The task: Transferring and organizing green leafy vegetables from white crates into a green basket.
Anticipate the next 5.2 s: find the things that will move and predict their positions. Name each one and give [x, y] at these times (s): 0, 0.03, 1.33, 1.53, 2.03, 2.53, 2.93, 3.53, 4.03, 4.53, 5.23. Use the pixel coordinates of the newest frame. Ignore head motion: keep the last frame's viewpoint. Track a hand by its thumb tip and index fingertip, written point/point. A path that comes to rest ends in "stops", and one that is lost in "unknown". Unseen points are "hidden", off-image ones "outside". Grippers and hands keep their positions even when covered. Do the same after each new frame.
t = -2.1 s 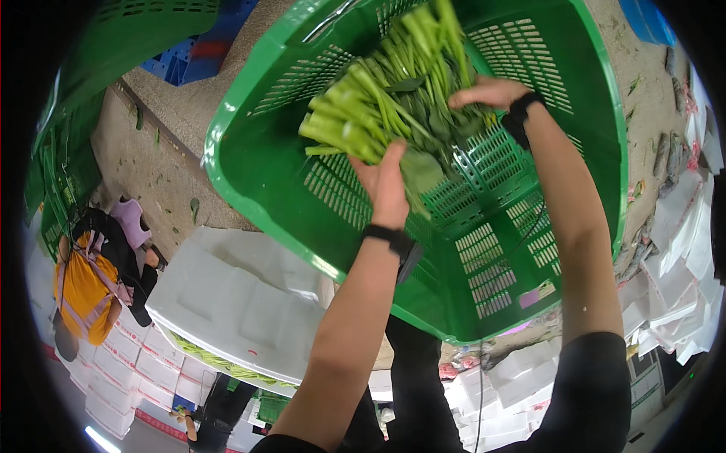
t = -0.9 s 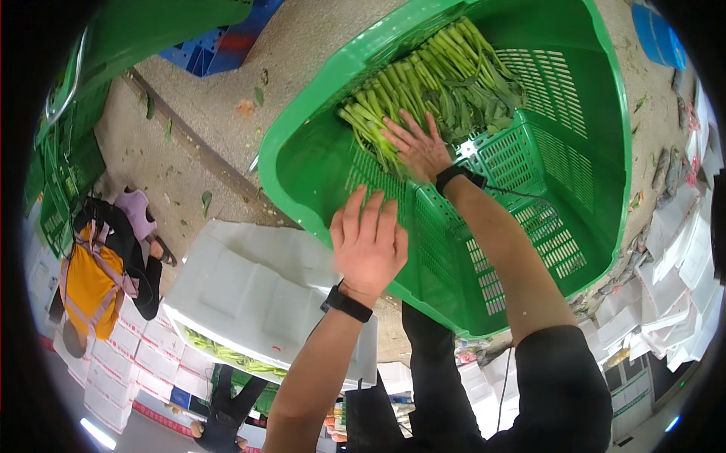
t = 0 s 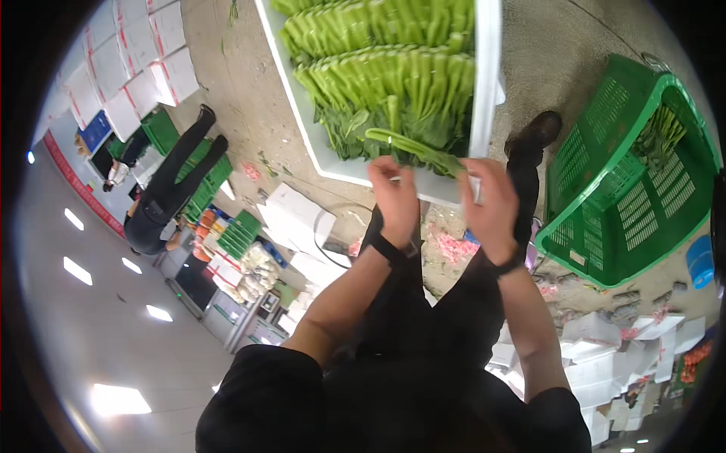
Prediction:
single green vegetable stalk: [417, 151] [410, 147] [421, 121] [423, 122] [425, 121] [426, 124] [426, 130] [449, 131] [449, 112] [447, 116] [445, 120]
left hand: [407, 170]/[393, 162] [399, 165]/[386, 159] [389, 159]/[382, 145] [421, 138]/[415, 129] [416, 142]/[412, 138] [444, 168]/[438, 165] [447, 156]/[441, 155] [330, 204]/[322, 190] [420, 84]/[416, 71] [429, 78]/[426, 69] [304, 130]/[297, 126]
right hand: [466, 177]/[470, 164] [447, 172]/[450, 158] [443, 137]/[450, 136] [446, 128]/[451, 127] [435, 137]/[451, 124] [437, 133]/[445, 137] [445, 130]/[442, 133] [443, 143]/[457, 137] [447, 119]/[468, 101] [448, 75]/[449, 65] [468, 69]/[490, 43]

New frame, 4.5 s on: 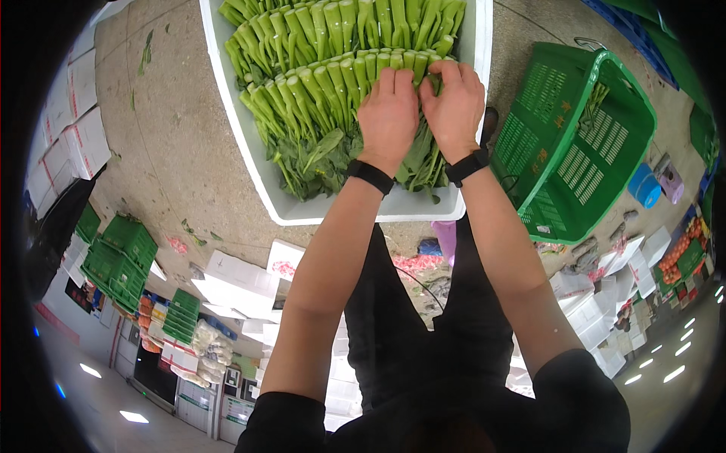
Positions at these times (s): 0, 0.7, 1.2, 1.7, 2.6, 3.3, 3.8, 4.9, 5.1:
left hand: [411, 86]/[409, 77] [259, 169]/[249, 165] [363, 91]/[359, 87] [347, 94]/[342, 95] [334, 95]/[330, 90] [301, 89]/[297, 86] [236, 258]/[219, 252] [212, 275]/[211, 274] [237, 235]/[230, 230]
right hand: [429, 82]/[432, 71] [462, 72]/[488, 46] [362, 66]/[360, 45] [359, 63]/[362, 53] [335, 75]/[335, 68] [326, 70]/[317, 67] [265, 242]/[234, 231] [297, 280]/[275, 250] [329, 236]/[321, 221]

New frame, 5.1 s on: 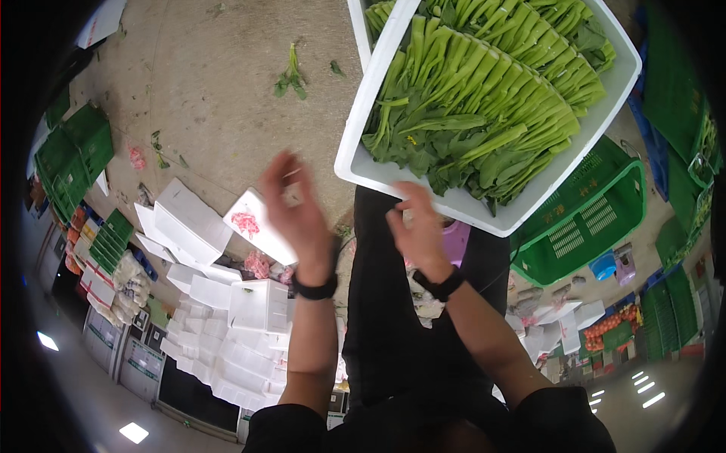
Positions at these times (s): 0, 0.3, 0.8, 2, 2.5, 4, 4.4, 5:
narrow green leaf: [450, 123] [450, 123] [451, 124] [241, 128] stops
left hand: [297, 165]/[288, 155] [293, 140]/[295, 146] [389, 160]/[372, 143] [421, 113]/[420, 104] [398, 124]/[375, 102] [434, 97]/[390, 77] [427, 98]/[378, 72] [423, 100]/[387, 89]
right hand: [395, 210]/[396, 191] [501, 169]/[502, 166] [477, 128]/[488, 116] [519, 144]/[524, 133] [479, 174]/[489, 160] [504, 155]/[521, 150] [489, 156]/[534, 157] [498, 150]/[526, 155]

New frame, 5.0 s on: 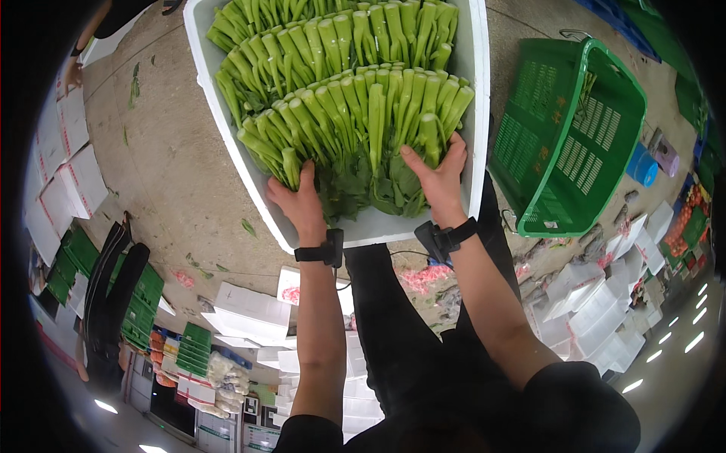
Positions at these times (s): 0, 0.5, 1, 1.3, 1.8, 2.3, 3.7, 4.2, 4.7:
bunch of leafy green stalks: [363, 138] [355, 145] [350, 163] [362, 160] [403, 215] [396, 350] [368, 162] [361, 159] [357, 159]
left hand: [308, 163]/[285, 169] [302, 171]/[302, 160] [297, 200]/[310, 183] [356, 202]/[346, 178] [395, 291]/[379, 254] [388, 354]/[375, 324] [371, 221]/[355, 215] [330, 100]/[317, 95] [311, 132]/[299, 123]
right hand: [403, 153]/[446, 133] [413, 167]/[418, 149] [447, 170]/[424, 160] [431, 177]/[415, 167] [451, 273]/[446, 242] [411, 333]/[389, 272] [437, 165]/[426, 156] [435, 169]/[423, 158] [432, 171]/[420, 158]

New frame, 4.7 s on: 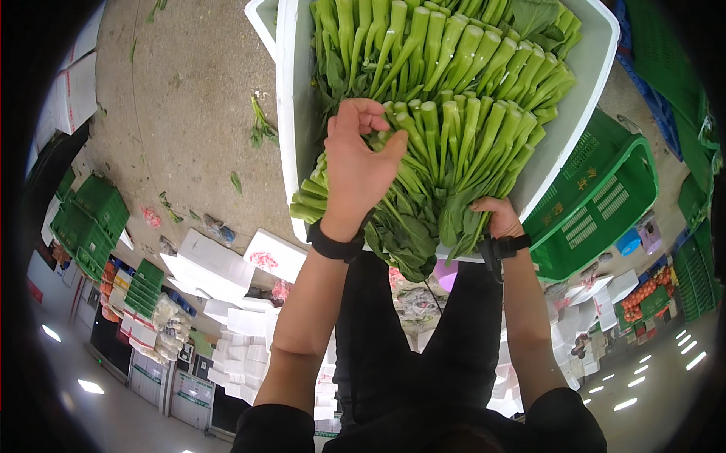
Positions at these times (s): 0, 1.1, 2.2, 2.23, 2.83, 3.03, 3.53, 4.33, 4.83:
bunch of leafy green stalks: [425, 176] [425, 176] [431, 177] [432, 177] [417, 173] [415, 173] [425, 176] [559, 313] [583, 215]
left hand: [393, 131]/[384, 116] [387, 141]/[391, 133] [422, 99]/[421, 97] [414, 96]/[414, 92] [366, 249]/[336, 237] [391, 209]/[362, 201] [405, 212]/[382, 195] [527, 350]/[525, 328] [573, 231]/[569, 216]
right hand: [476, 203]/[465, 185] [475, 204]/[464, 185] [473, 202]/[464, 185] [473, 202]/[464, 185] [480, 194]/[468, 180] [480, 190]/[469, 179] [471, 201]/[457, 191] [546, 364]/[553, 339] [578, 243]/[575, 227]

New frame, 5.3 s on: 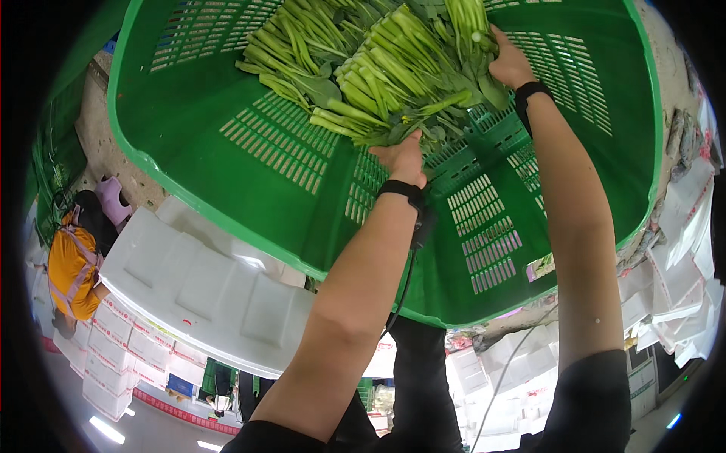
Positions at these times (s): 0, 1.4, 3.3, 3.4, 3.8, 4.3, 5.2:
bunch of leafy green stalks: [411, 82] [407, 83] [408, 70] [411, 69] [398, 72] [410, 71] [187, 372]
left hand: [420, 130]/[371, 153] [339, 210]/[330, 183] [339, 209]/[331, 183] [339, 209]/[331, 183] [334, 212]/[326, 187] [342, 210]/[335, 186] [273, 360]/[266, 352]
right hand: [489, 62]/[492, 29] [463, 30]/[486, 1] [388, 135]/[366, 108] [391, 130]/[370, 100] [392, 89]/[415, 45] [411, 72]/[426, 32] [250, 373]/[243, 364]

